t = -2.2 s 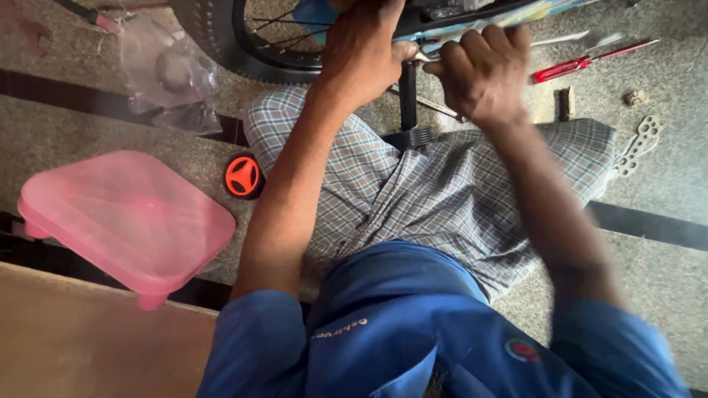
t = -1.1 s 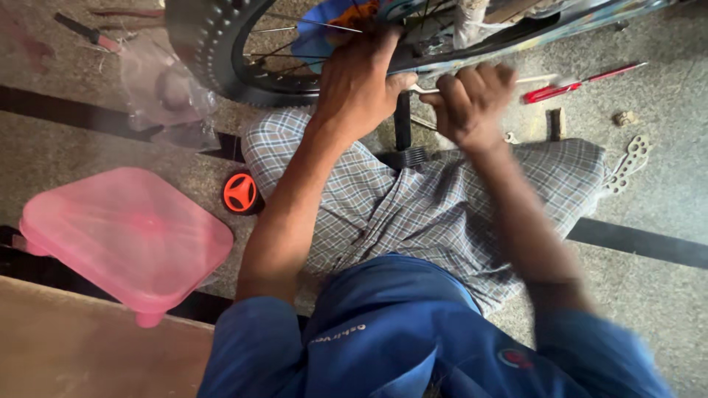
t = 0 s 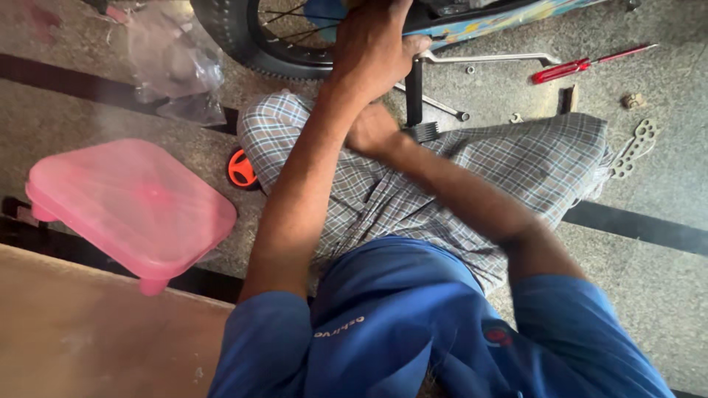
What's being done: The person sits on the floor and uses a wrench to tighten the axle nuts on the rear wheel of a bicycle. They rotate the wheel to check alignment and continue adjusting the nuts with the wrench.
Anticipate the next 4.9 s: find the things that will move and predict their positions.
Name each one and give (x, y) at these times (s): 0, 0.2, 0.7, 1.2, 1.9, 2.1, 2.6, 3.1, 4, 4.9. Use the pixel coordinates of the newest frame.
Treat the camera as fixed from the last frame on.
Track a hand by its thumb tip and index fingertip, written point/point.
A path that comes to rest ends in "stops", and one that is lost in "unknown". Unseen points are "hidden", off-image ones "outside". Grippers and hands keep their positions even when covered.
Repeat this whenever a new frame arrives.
long silver ring wrench: (491, 57) (491, 57) (491, 57) (461, 128) (485, 120) (517, 91) (513, 55) (475, 83) (508, 60) (512, 56)
left hand: (428, 41)/outside (432, 46)/outside (433, 48)/outside (428, 44)/outside (410, 56)/outside (411, 69)/outside (424, 68)/outside (422, 78)/(423, 7) (429, 75)/(429, 4) (415, 71)/outside
right hand: (345, 123)/(341, 109) (367, 113)/(364, 101) (369, 120)/(364, 112) (453, 103)/(450, 84) (477, 115)/(471, 121) (490, 102)/(505, 91) (482, 60)/(519, 53) (448, 82)/(456, 80) (475, 64)/(500, 58) (503, 68)/(537, 58)

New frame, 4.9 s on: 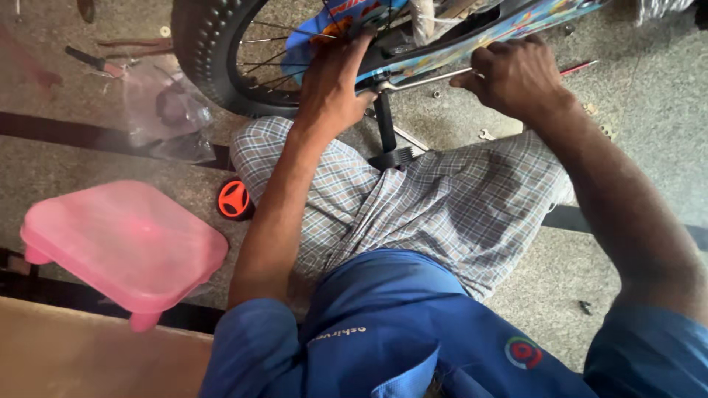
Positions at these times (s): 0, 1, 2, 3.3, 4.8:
long silver ring wrench: (456, 74) (459, 71) (445, 80) (457, 68) (444, 87)
left hand: (375, 94)/(370, 29) (375, 95)/(385, 104) (403, 109)/(398, 126) (353, 9)/outside (393, 106)/(387, 124)
right hand: (453, 86)/(482, 76) (447, 78)/(490, 72) (447, 85)/(484, 92) (448, 76)/(498, 73) (468, 95)/(480, 86)

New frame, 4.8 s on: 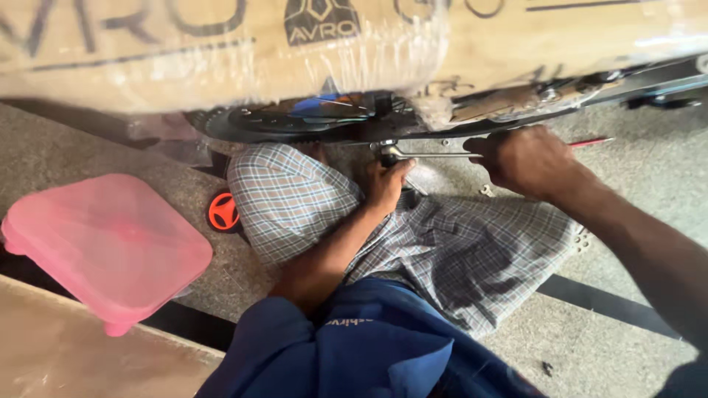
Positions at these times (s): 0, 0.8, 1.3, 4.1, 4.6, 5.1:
children's bicycle: (420, 99) (420, 99) (420, 99) (477, 114) (521, 133) (481, 123)
long silver ring wrench: (465, 155) (462, 188) (466, 153) (484, 214) stops
left hand: (411, 162)/(402, 178) (418, 158)/(414, 165) (423, 157)/(416, 170) (234, 18)/(241, 46) (369, 93)/(328, 37) (381, 93)/(359, 30)
right hand: (487, 168)/(499, 161) (447, 159)/(475, 158) (447, 157)/(467, 152) unknown

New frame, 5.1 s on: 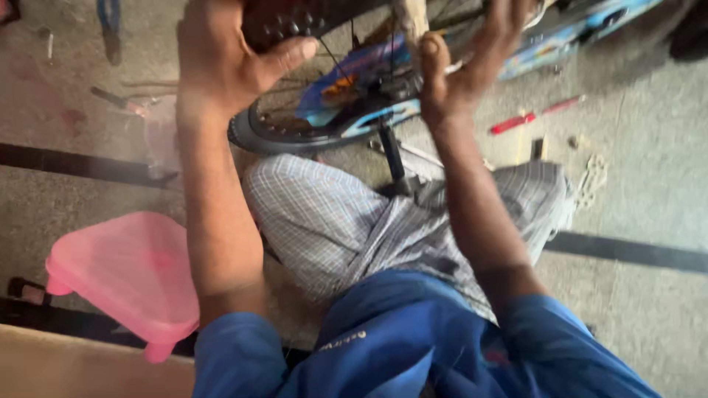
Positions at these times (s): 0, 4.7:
children's bicycle: (404, 72) (474, 112)
left hand: (303, 55)/(274, 8) (701, 107)/(678, 75)
right hand: (447, 33)/outside (552, 65)/(571, 69)

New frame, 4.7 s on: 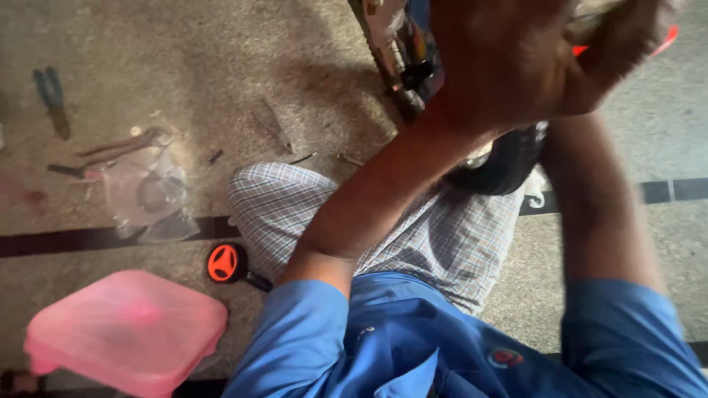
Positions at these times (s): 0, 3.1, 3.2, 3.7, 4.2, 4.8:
children's bicycle: (426, 72) (283, 104) (278, 102) (280, 112) (284, 106) (254, 98)
left hand: (636, 9)/outside (275, 129)/(277, 99) (262, 129)/(268, 101) (300, 129)/(319, 107) (338, 139)/(341, 113) (209, 144)/(209, 112)
right hand: (498, 3)/(518, 2) (463, 103)/(500, 87) (409, 138)/(425, 123) (365, 216)/(364, 216) (400, 223)/(399, 221) (429, 131)/(433, 123)

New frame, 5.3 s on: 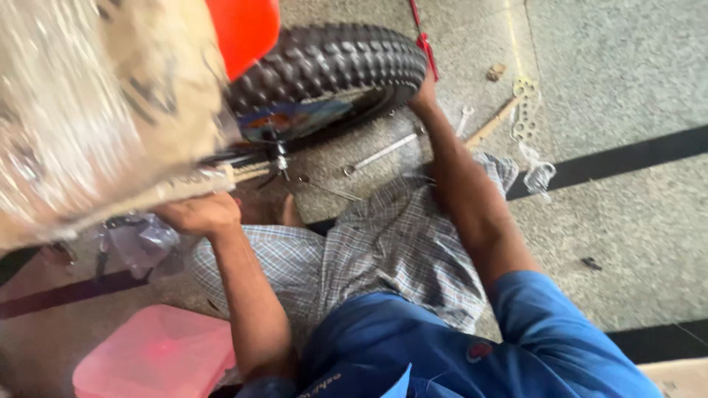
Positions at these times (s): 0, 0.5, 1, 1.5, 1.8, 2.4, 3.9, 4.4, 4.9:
children's bicycle: (155, 116) (177, 157) (179, 105) (186, 130) (179, 131) (178, 141) (166, 138) (166, 149) (166, 160)
small metal axle fitting: hidden outside (390, 73) (379, 141) (373, 180) (348, 138) (319, 130) (332, 175) hidden
left hand: (154, 202)/(142, 179) (221, 177)/(220, 172) (220, 136)/(226, 134) (246, 127)/(250, 109) (243, 113)/(249, 104) (252, 126)/(253, 113) (212, 121)/(222, 126) unknown
right hand: (389, 78)/(393, 65) (401, 38)/(395, 6) (415, 93)/(420, 82) (450, 112)/(450, 102) (380, 184)/(375, 171) (356, 140)/(360, 129) (309, 130)/(318, 123) (329, 176)/(335, 170) (373, 173)/(368, 162)

